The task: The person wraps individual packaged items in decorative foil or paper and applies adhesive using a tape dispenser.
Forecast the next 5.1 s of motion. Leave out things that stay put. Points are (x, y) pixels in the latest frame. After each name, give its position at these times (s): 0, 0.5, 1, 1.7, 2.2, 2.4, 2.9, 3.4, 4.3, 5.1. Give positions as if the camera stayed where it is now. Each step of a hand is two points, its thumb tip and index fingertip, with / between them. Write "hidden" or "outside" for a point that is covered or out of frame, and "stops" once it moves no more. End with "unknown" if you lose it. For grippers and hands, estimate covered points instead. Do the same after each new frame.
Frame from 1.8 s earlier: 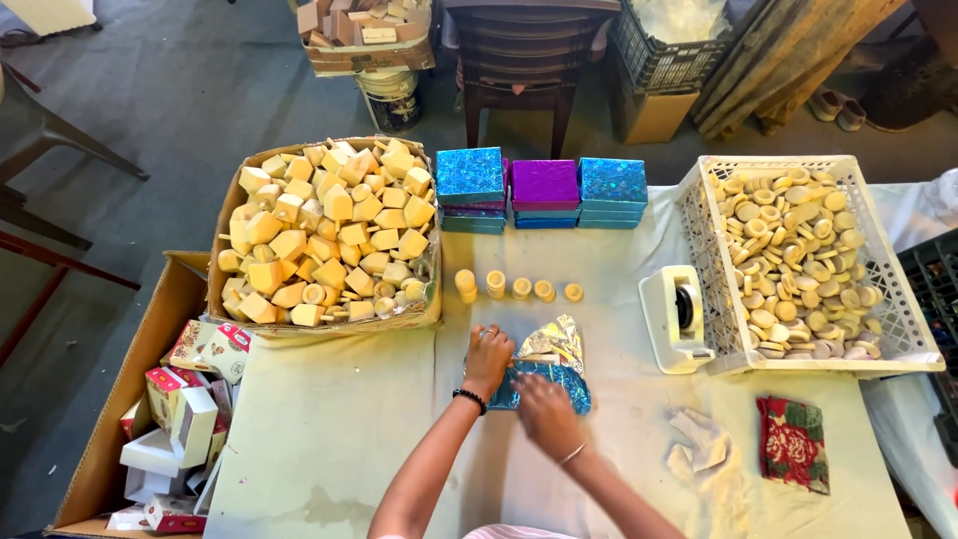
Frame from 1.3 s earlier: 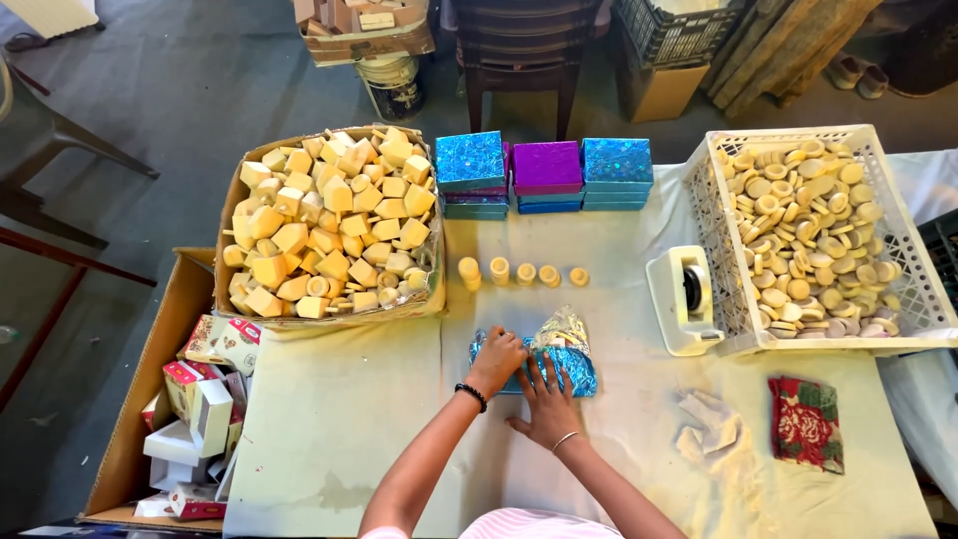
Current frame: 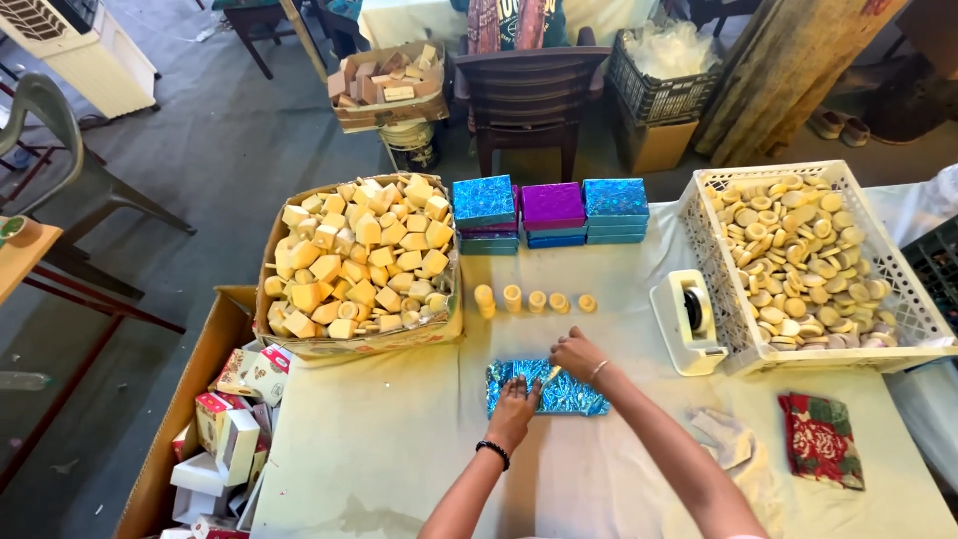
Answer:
right hand: (562, 361)/(558, 367) (582, 383)/(573, 385) (549, 402)/(543, 386) (567, 404)/(549, 387) (572, 404)/(549, 387) (574, 405)/(550, 387) (571, 405)/(548, 390) (569, 413)/(554, 396) (708, 348)/(713, 334) (708, 345)/(705, 347)

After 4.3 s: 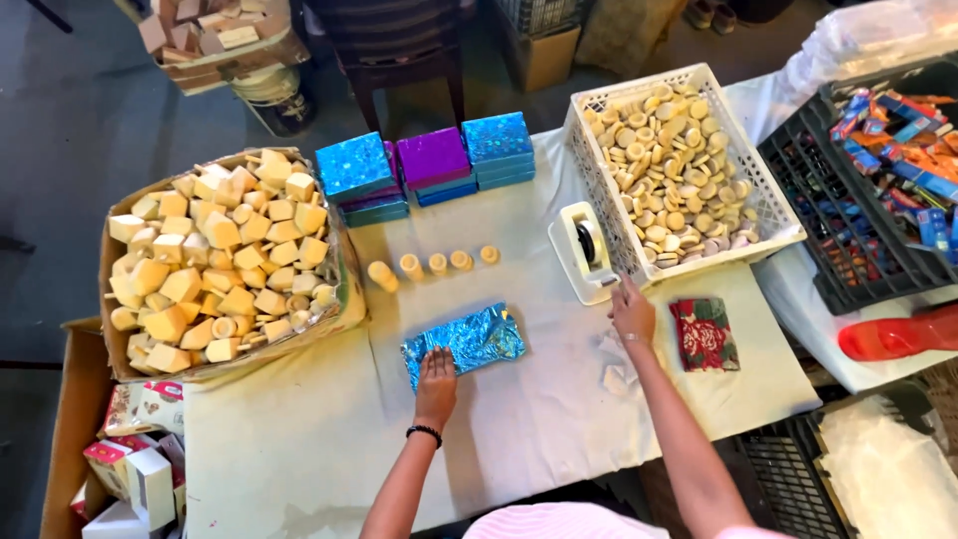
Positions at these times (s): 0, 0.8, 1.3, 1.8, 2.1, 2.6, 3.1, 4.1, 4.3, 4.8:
right hand: (614, 287)/(619, 272) (616, 282)/(615, 283) (615, 295)/(622, 291) (526, 377)/(528, 371) (475, 362)/(477, 351) (456, 345)/(457, 330) (464, 349)/(470, 336) (459, 368)/(459, 359) (459, 365)/(461, 360) (458, 377)/(462, 356)

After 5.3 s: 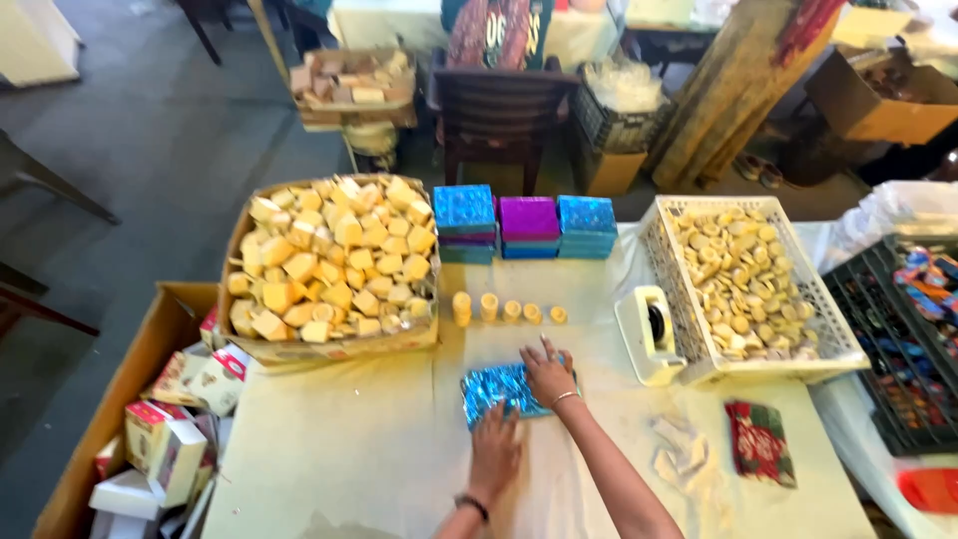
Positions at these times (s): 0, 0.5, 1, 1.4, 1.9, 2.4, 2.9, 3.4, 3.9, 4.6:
box in shiny blue foil wrapping: (516, 389) (544, 408) (557, 401) (552, 412) (520, 359) (525, 375) (510, 373) (504, 377) (498, 373) (503, 366)
left hand: (520, 444)/(516, 405) (546, 409)/(511, 402) (555, 411)/(544, 387) (543, 424)/(540, 400) (511, 361)/(519, 360) (515, 374)/(527, 370) (504, 379)/(507, 379) (488, 378)/(501, 374) (488, 381)/(497, 368) (496, 374)/(492, 372)
right hand: (528, 374)/(522, 349) (564, 411)/(568, 412) (624, 390)/(590, 349) (614, 371)/(606, 362) (578, 398)/(599, 356) (600, 385)/(610, 368) (556, 403)/(568, 407) (557, 413)/(550, 393) (550, 389)/(562, 380) (578, 386)/(574, 381)

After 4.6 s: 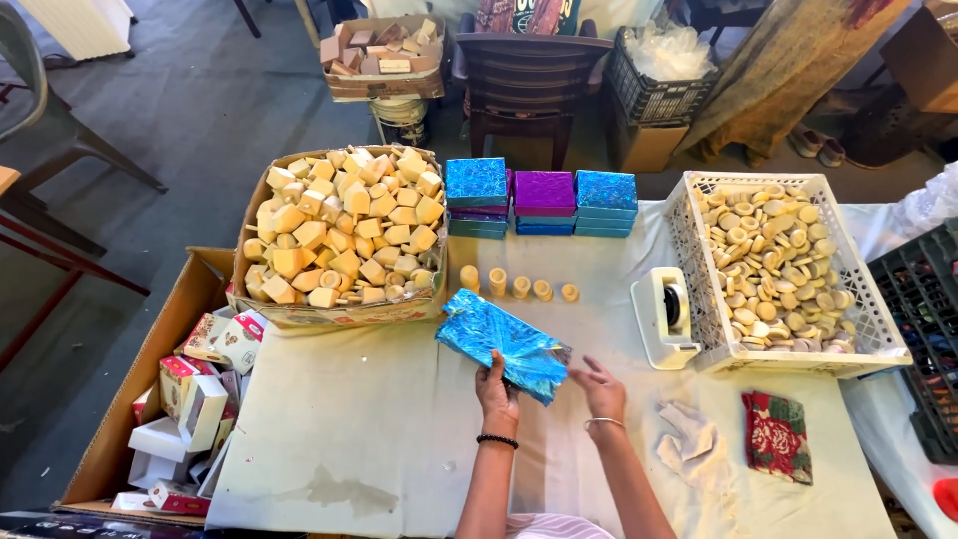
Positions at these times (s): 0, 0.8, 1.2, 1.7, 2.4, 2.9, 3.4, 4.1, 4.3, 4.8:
box in shiny blue foil wrapping: (503, 346) (523, 352) (519, 355) (525, 356) (530, 354) (545, 356) (647, 479) (557, 396) (532, 367) (527, 385)
left hand: (495, 353)/(493, 351) (511, 352)/(533, 344) (502, 352)/(524, 345) (508, 356)/(531, 346) (511, 359)/(540, 350) (535, 355)/(535, 341) (597, 472)/(581, 438) (555, 412)/(558, 416) (528, 379)/(539, 376) (518, 395)/(509, 370)
right hand: (576, 372)/(574, 367) (575, 391)/(568, 369) (572, 389)/(568, 381) (585, 406)/(585, 402) (567, 401)/(573, 403) (580, 423)/(584, 412) (602, 420)/(589, 411) (632, 373)/(576, 374) (622, 376)/(584, 372) (590, 380)/(587, 384)

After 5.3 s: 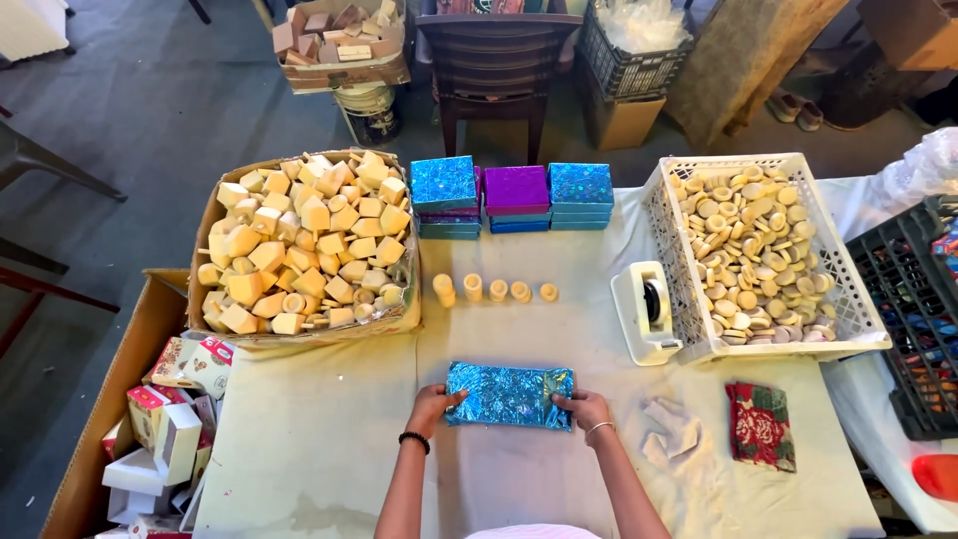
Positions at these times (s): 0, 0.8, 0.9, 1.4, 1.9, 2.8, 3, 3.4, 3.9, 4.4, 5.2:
box in shiny blue foil wrapping: (509, 395) (504, 394) (484, 397) (480, 395) (480, 397) (482, 415) (480, 422) (504, 436) (515, 419) (514, 377) (513, 384)
left hand: (468, 394)/(464, 396) (453, 388)/(451, 391) (435, 383)/(432, 391) (429, 405)/(423, 414) (418, 422)/(416, 409) (440, 414)/(459, 416) (434, 402)/(468, 414) (487, 401)/(525, 410) (504, 420)/(505, 408) (503, 391)/(492, 355) (514, 377)/(502, 359)
right hand: (552, 396)/(556, 400) (581, 398)/(583, 393) (608, 400)/(610, 396) (574, 414)/(569, 412) (535, 430)/(539, 434) (489, 405)/(506, 397) (503, 404)/(499, 411) (534, 416)/(525, 426) (537, 413)/(531, 398) (534, 386)/(535, 356) (523, 363)/(528, 354)

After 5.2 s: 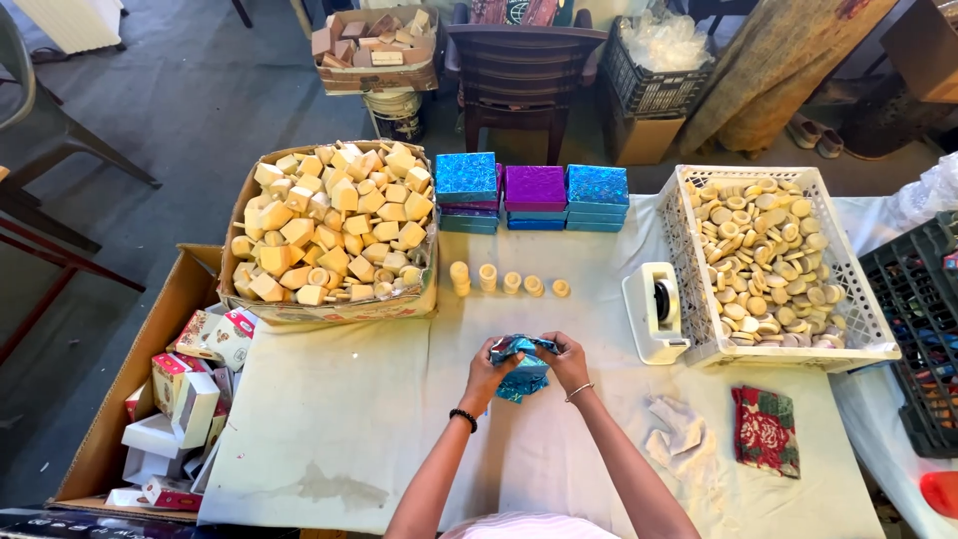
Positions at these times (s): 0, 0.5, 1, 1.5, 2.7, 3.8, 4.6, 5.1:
left hand: (524, 356)/(513, 340) (512, 348)/(513, 343) (534, 399)/(531, 363) (532, 396)/(530, 353) (541, 335)/(526, 307) (514, 396)/(521, 355) (497, 329)/(485, 329) (515, 351)/(497, 345)
right hand: (533, 348)/(538, 340) (525, 352)/(531, 346) (530, 352)/(532, 343) (554, 325)/(573, 304) (531, 374)/(533, 354) (541, 356)/(535, 350) (538, 358)/(528, 348) (539, 357)/(527, 349)

